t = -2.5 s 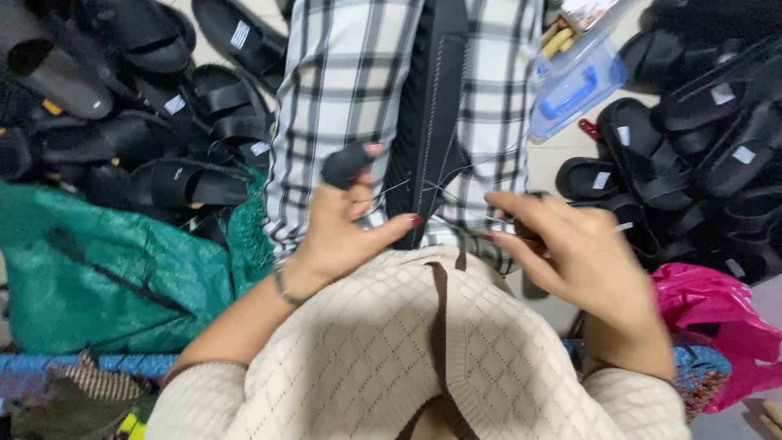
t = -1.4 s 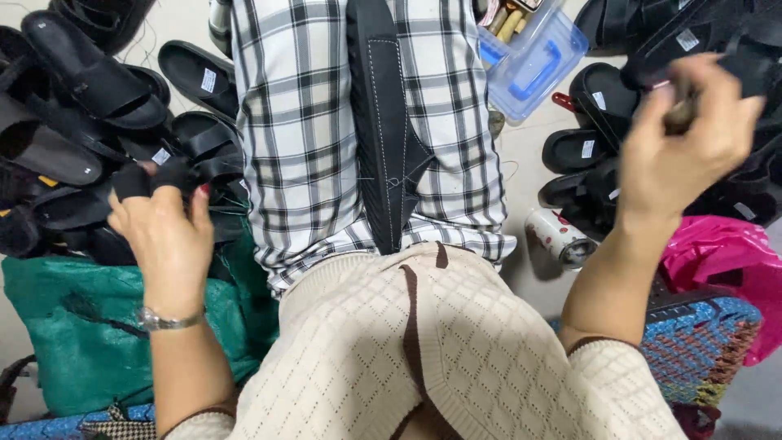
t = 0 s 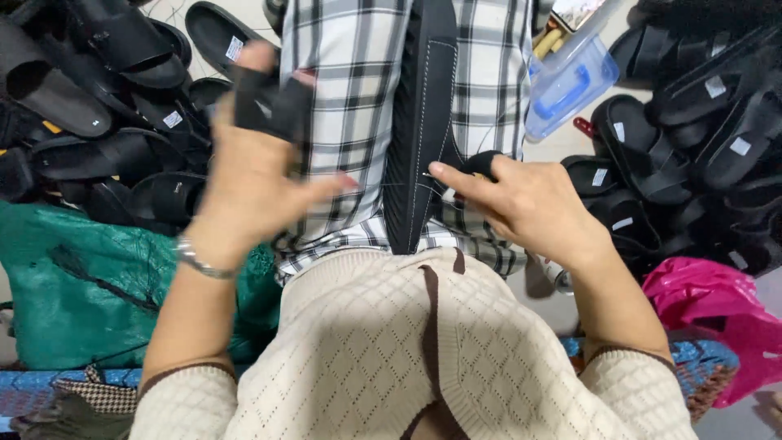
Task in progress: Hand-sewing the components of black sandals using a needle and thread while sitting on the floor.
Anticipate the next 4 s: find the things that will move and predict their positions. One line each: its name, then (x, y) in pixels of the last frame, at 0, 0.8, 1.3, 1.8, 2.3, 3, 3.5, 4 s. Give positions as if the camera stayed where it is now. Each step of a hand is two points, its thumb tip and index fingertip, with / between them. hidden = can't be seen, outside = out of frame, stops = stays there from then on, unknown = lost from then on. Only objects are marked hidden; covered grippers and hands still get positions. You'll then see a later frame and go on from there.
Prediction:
black sandal with white stitching: (424, 128) (416, 126) (411, 123) (415, 126) (414, 130) (441, 132) (424, 125) (424, 125)
wooden-handled sewing awl: (483, 186) (472, 185) (464, 184) (465, 183) (541, 228) (538, 209) (502, 204) (547, 176)
thin sewing thread: (396, 185) (396, 185) (396, 185) (391, 168) (389, 184) (426, 178) (406, 178) (409, 169)
left hand: (341, 176)/(311, 77) (405, 222)/(407, 115) (396, 213)/(381, 137) (383, 187)/(383, 168) (405, 217)/(365, 153) (439, 233)/(417, 144) (386, 185)/(385, 171) (291, 166)/(279, 150)
right hand: (474, 199)/(439, 165) (468, 204)/(427, 167) (435, 201)/(412, 174) (432, 181)/(434, 168) (515, 233)/(514, 221) (493, 217)/(500, 225) (463, 215)/(467, 202) (531, 156)/(524, 130)

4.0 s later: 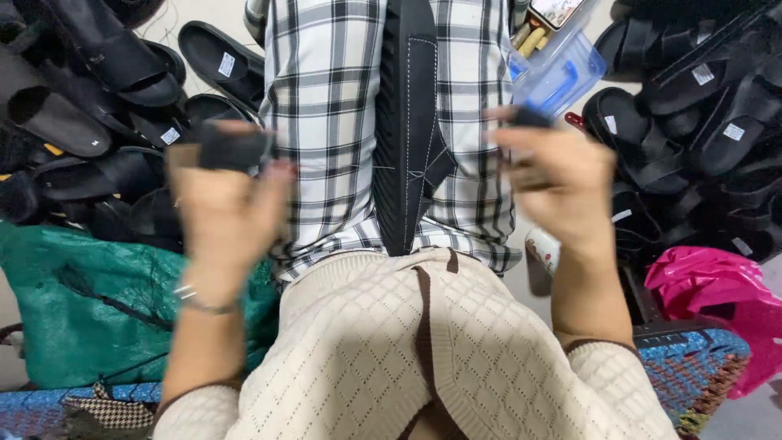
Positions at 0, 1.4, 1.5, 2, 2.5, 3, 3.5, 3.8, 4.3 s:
black sandal with white stitching: (408, 125) (408, 125) (408, 125) (417, 124) (410, 122) (396, 104) (392, 106) (395, 114) (395, 114)
wooden-handled sewing awl: (532, 171) (468, 174) (469, 174) (483, 175) (470, 171) (458, 163) (449, 164) (449, 169) (453, 171)
left hand: (280, 174)/(267, 159) (364, 200)/(341, 86) (381, 214)/(374, 105) (425, 226)/(396, 119) (380, 224)/(377, 96) (396, 211)/(395, 93) (391, 204)/(375, 130) (352, 224)/(361, 206) (356, 207)/(368, 192)
right hand: (515, 152)/(506, 127) (460, 184)/(422, 160) (463, 182)/(425, 158) (453, 179)/(432, 144) (460, 182)/(425, 157) (459, 187)/(421, 149) (427, 170)/(430, 158) (430, 173)/(428, 161) (426, 173)/(430, 166)

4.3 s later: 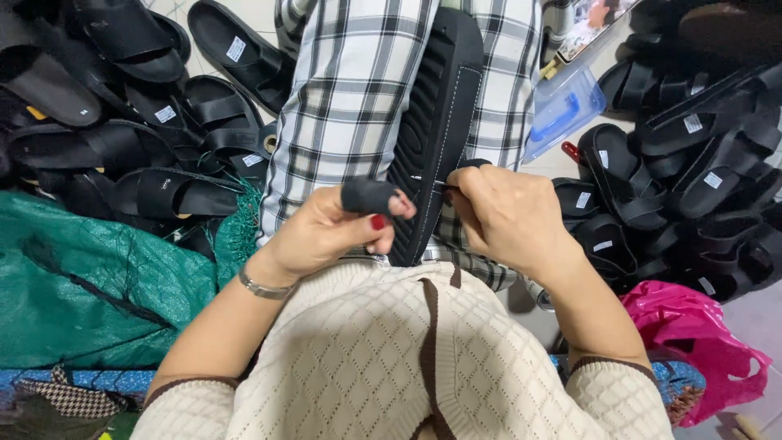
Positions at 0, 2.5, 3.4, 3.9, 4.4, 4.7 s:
thin sewing thread: (412, 181) (393, 170) (389, 178) (396, 181) (398, 177) (398, 173)
left hand: (389, 220)/(401, 206) (368, 158)/(369, 138) (362, 166)/(365, 141) (370, 165)/(371, 146) (373, 156)/(374, 144) (375, 155)/(376, 141)

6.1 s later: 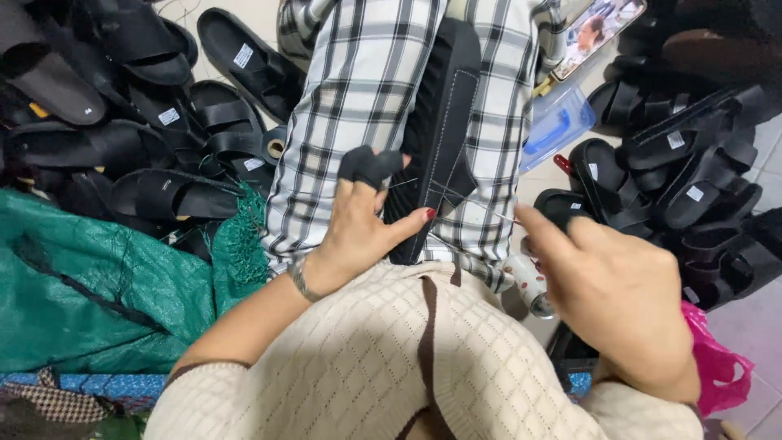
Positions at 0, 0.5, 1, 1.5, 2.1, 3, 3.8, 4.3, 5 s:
wooden-handled sewing awl: (556, 238) (533, 197) (518, 208) (619, 201) (557, 196) (505, 190) (497, 188) (503, 194) (519, 209)
thin sewing thread: (409, 181) (434, 181) (435, 181) (434, 177) (467, 188) (416, 181) (416, 181) (413, 179) (442, 176)
left hand: (429, 213)/(406, 162) (441, 237)/(422, 151) (419, 201)/(417, 171) (316, 154)/(299, 148) (415, 241)/(427, 237) (385, 190)/(380, 75) (426, 221)/(442, 110) (393, 192)/(373, 186) (439, 214)/(409, 168)
right hand: (535, 241)/(506, 209) (489, 209)/(489, 211) (503, 216)/(485, 200) (590, 167)/(588, 156) (509, 203)/(503, 212) (490, 200)/(463, 173) (494, 204)/(461, 168) (524, 198)/(509, 203) (519, 213)/(490, 185)

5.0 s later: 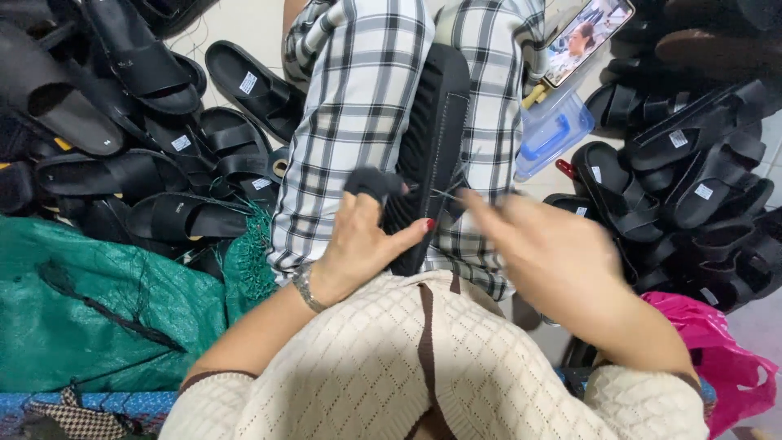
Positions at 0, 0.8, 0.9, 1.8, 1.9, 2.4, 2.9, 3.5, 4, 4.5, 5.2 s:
black sandal with white stitching: (434, 156) (442, 160) (444, 160) (446, 172) (446, 172) (446, 172) (446, 172) (456, 168) (448, 159) (443, 156) (439, 148)
wooden-handled sewing awl: (507, 220) (527, 207) (525, 202) (676, 191) (710, 189) (491, 206) (516, 217) (538, 161) (494, 138) (552, 157) (502, 174)
thin sewing thread: (434, 191) (447, 188) (451, 186) (451, 190) (438, 191) (429, 191) (428, 191) (458, 171) hidden hidden (416, 184)
left hand: (432, 228)/(402, 184) (436, 231)/(407, 155) (438, 231)/(408, 156) (338, 181)/(330, 149) (266, 162)/(253, 134) (371, 201)/(350, 199) (377, 216)/(349, 221) (431, 214)/(392, 220) (451, 259)/(405, 218) (394, 255)/(383, 204) (412, 226)/(426, 96)
right hand: (508, 224)/(478, 197) (507, 192)/(501, 199) (509, 186)/(500, 189) (667, 154)/(675, 147) (708, 160)/(717, 152) (457, 207)/(467, 167) (479, 214)/(479, 212) (509, 137)/(502, 146) (464, 110)/(463, 121) (526, 141)/(526, 134) (490, 189)/(459, 160)

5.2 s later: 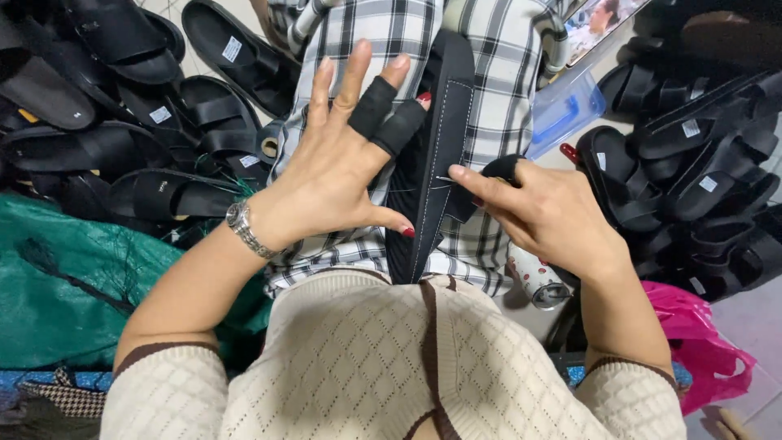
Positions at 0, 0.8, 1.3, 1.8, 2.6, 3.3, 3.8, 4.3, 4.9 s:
black sandal with white stitching: (436, 159) (433, 149) (427, 140) (430, 142) (428, 157) (444, 157) (437, 156) (437, 156) (436, 165)
wooden-handled sewing awl: (501, 186) (492, 187) (488, 174) (495, 175) (479, 181) (493, 211) (485, 190) (480, 192) (551, 248)
thin sewing thread: (409, 189) (409, 189) (409, 189) (409, 189) (405, 171) (410, 199) (393, 188) (406, 180) (401, 194)
left hand: (404, 234)/(423, 99) (404, 226)/(427, 97) (409, 226)/(425, 99) (400, 228)/(430, 102) (372, 218)/(382, 205) (435, 227)/(416, 155) (386, 213)/(359, 139) (370, 248)/(370, 236) (426, 239)/(399, 168)
right hand: (487, 200)/(456, 169) (480, 192)/(447, 165) (477, 188)/(447, 161) (477, 189)/(456, 166) (452, 183)/(451, 171) (491, 207)/(449, 180) (485, 200)/(421, 151) (456, 190)/(456, 174) (536, 243)/(490, 207)

